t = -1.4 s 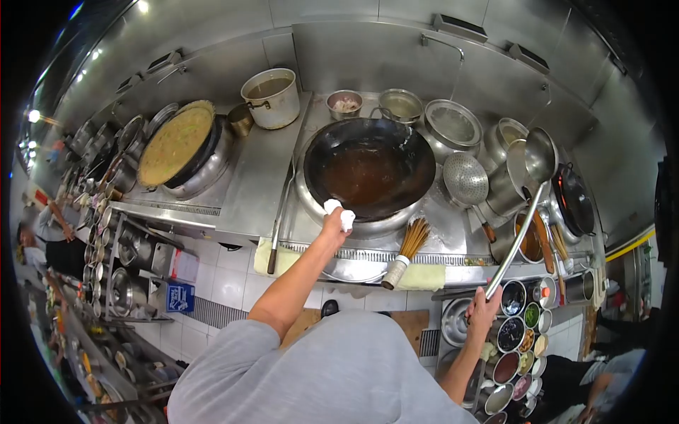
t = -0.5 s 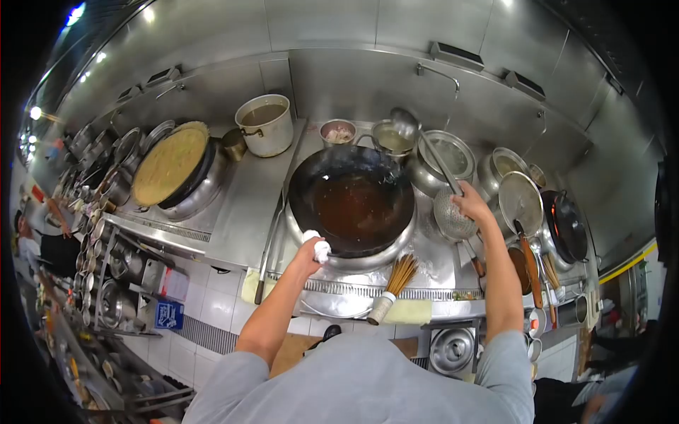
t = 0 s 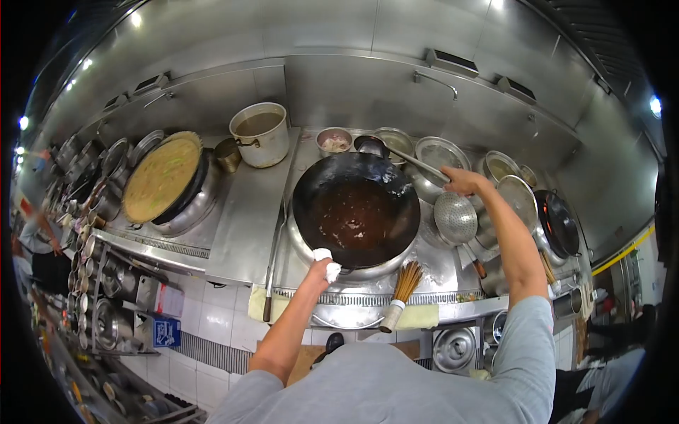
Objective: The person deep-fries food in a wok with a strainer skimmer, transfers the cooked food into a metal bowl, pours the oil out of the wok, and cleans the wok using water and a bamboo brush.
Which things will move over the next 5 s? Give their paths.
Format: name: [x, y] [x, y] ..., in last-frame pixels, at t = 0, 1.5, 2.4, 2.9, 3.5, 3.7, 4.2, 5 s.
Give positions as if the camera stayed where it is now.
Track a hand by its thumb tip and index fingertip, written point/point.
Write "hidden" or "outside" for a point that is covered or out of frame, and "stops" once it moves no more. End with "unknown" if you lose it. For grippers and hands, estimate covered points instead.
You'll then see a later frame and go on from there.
large black wok: [355, 210] [562, 236] [547, 213] [384, 217] [355, 207] stops
long steel ladle: [406, 158] [593, 215] [581, 164] [527, 198] [463, 191] [456, 189] [453, 220] [374, 268]
white cloth: [328, 264] [545, 258] [525, 250] [369, 279] [337, 263] [334, 264] [274, 343] [238, 408]
left hand: [333, 257]/[332, 256] [550, 248]/[552, 255] [527, 241]/[532, 246] [374, 269]/[375, 273] [340, 254]/[337, 253] [335, 254]/[331, 253] [260, 332]/[277, 327] [242, 404]/[238, 400]
right hand: [446, 187]/[443, 174] [608, 243]/[610, 236] [605, 191]/[604, 185] [538, 239]/[540, 233] [460, 211]/[462, 209] [463, 201]/[463, 205] [469, 246]/[463, 247] [366, 306]/[365, 310]

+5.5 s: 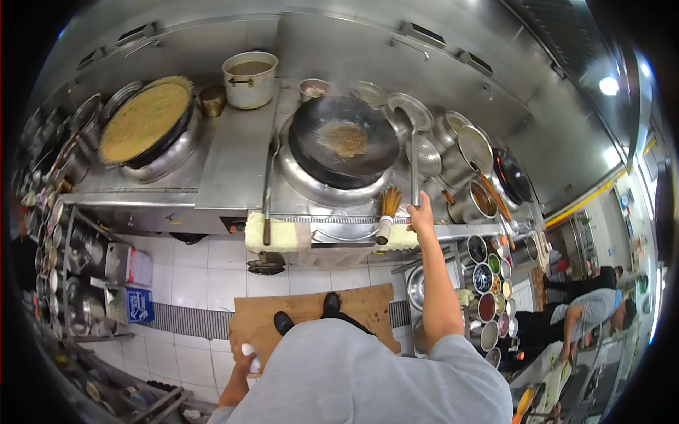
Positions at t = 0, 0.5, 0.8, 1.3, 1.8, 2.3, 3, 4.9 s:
large black wok: [343, 141] [343, 141] [343, 141] [343, 141] [343, 141] [343, 141] [343, 141] [398, 122]
long steel ladle: [413, 159] [430, 191] [433, 197] [437, 198] [437, 198] [435, 190] [426, 130] [408, 167]
white cloth: [250, 357] [246, 333] [248, 329] [262, 350] [258, 345] [279, 225] [298, 226] hidden
left hand: [256, 350]/[246, 340] [261, 333]/[250, 329] [264, 328]/[254, 326] [278, 343]/[269, 342] [274, 334]/[269, 336] [292, 230]/[283, 214] [304, 234]/[299, 212] [417, 101]/[415, 108]
right hand: [408, 202]/[412, 199] [428, 219]/[437, 211] [427, 227]/[433, 219] [387, 246]/[384, 246] [412, 247]/[416, 240] [438, 222]/[442, 219] [430, 136]/[430, 138] [409, 200]/[417, 184]

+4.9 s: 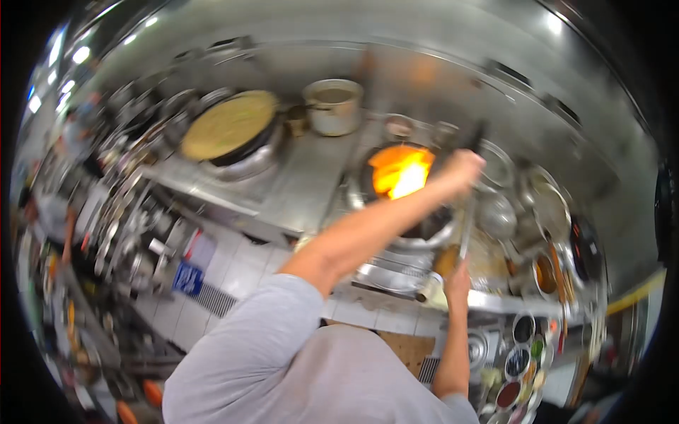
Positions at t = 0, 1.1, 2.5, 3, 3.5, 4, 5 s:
large black wok: [465, 175] [413, 183] stops
long steel ladle: [467, 228] [502, 181] [466, 180] [511, 115] [527, 101] [509, 221] [493, 255]
long metal spatula with dark handle: [333, 213] [333, 213] [311, 114] [419, 140] [433, 138] [404, 136] [387, 198]
bamboo wok brush: [438, 273] [438, 273] [438, 273] [438, 273] [438, 273] [438, 273] [470, 236]
left hand: [475, 156]/[472, 165] [303, 258]/[298, 250] [279, 52]/[272, 52] [444, 85]/[433, 79] [465, 91]/[461, 83] [415, 76]/[416, 70] [345, 210]/[341, 199]
right hand: [454, 265]/[468, 249] [507, 188]/[508, 192] [492, 212]/[482, 210] [546, 140]/[535, 140] [551, 120]/[557, 129] [497, 259]/[510, 248] [461, 250]/[472, 237]

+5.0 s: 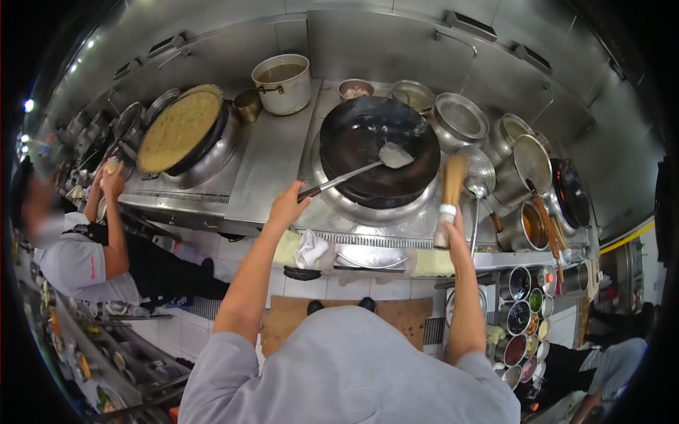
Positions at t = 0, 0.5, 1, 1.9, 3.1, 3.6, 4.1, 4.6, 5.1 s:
long metal spatula with dark handle: [354, 173] [340, 162] [360, 151] [354, 161] [356, 149] [361, 143] [345, 148] stops
bamboo wok brush: [450, 199] [396, 160] [357, 176] [386, 166] [399, 176] [372, 176] [399, 171] [387, 166] [389, 181]
left hand: [310, 196]/[303, 185] [305, 194]/[301, 190] [315, 184]/[311, 178] [327, 181]/[323, 185] [322, 173]/[312, 170] [320, 159]/[317, 168] [308, 165]/[312, 177] [323, 172]/[314, 171] [315, 166]/[321, 179]
right hand: [443, 218]/[452, 202] [406, 174]/[411, 163] [387, 193]/[385, 167] [409, 192]/[408, 163] [415, 192]/[414, 171] [399, 210]/[400, 179] [405, 193]/[406, 170] [403, 197]/[407, 172] [407, 204]/[408, 179]

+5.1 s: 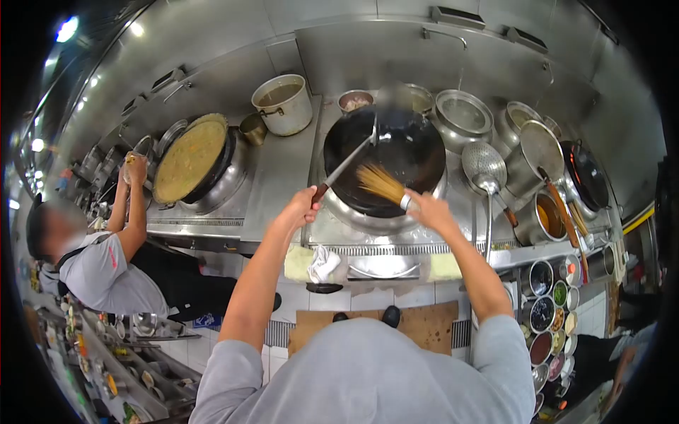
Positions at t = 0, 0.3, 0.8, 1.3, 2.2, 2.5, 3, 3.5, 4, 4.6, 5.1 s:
long steel ladle: [490, 215] [490, 215] [490, 215] [490, 215] [490, 215] [492, 220] [505, 145] [497, 117] [509, 66] [497, 35] [492, 36]
long metal spatula with dark handle: [348, 161] [346, 165] [346, 167] [334, 170] [350, 153] [384, 136] [426, 112] [397, 103] [400, 103] [408, 97] [403, 97]
bamboo wok brush: [389, 190] [403, 188] [377, 182] [382, 173] [440, 232] stops
left hand: [314, 184]/[321, 195] [314, 186]/[323, 197] [319, 196]/[311, 187] [303, 190]/[311, 202] [319, 136]/[314, 132] [381, 102]/[374, 76] [430, 86]/[416, 82] [403, 98]/[395, 96] [413, 56]/[402, 52] [427, 45]/[419, 39] [410, 99]/[403, 92]
right hand: [409, 211]/[407, 185] [413, 205]/[408, 179] [404, 207]/[399, 179] [402, 197]/[395, 172] [436, 243]/[447, 235] [484, 266]/[492, 261] [496, 172]/[497, 173] [506, 122]/[506, 125] [545, 78]/[530, 78] [530, 60]/[527, 65] [517, 71]/[516, 78]

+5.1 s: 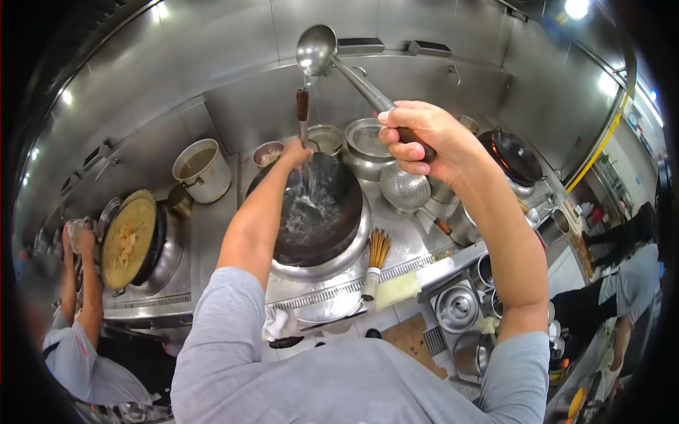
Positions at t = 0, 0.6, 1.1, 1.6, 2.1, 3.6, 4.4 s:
long steel ladle: [359, 83] [416, 195] [421, 226] [415, 234] [401, 248] [394, 231] [394, 231]
long metal spatula with dark handle: [304, 148] [285, 161] [266, 223] [262, 234] [224, 267] [231, 281] [231, 281]
bamboo wok brush: [376, 263] [376, 263] [376, 263] [376, 263] [376, 263] [292, 230] [272, 215]
left hand: [312, 148]/[305, 142] [276, 120]/[270, 115] [215, 236]/[214, 225] [242, 274]/[255, 277] [233, 297]/[242, 297] [311, 281]/[305, 259] [314, 285]/[308, 262]
right hand: [386, 115]/[387, 121] [421, 246]/[428, 232] [428, 275]/[434, 258] [430, 277]/[435, 262] [413, 316]/[418, 299] [310, 231]/[309, 217] [288, 223]/[292, 206]

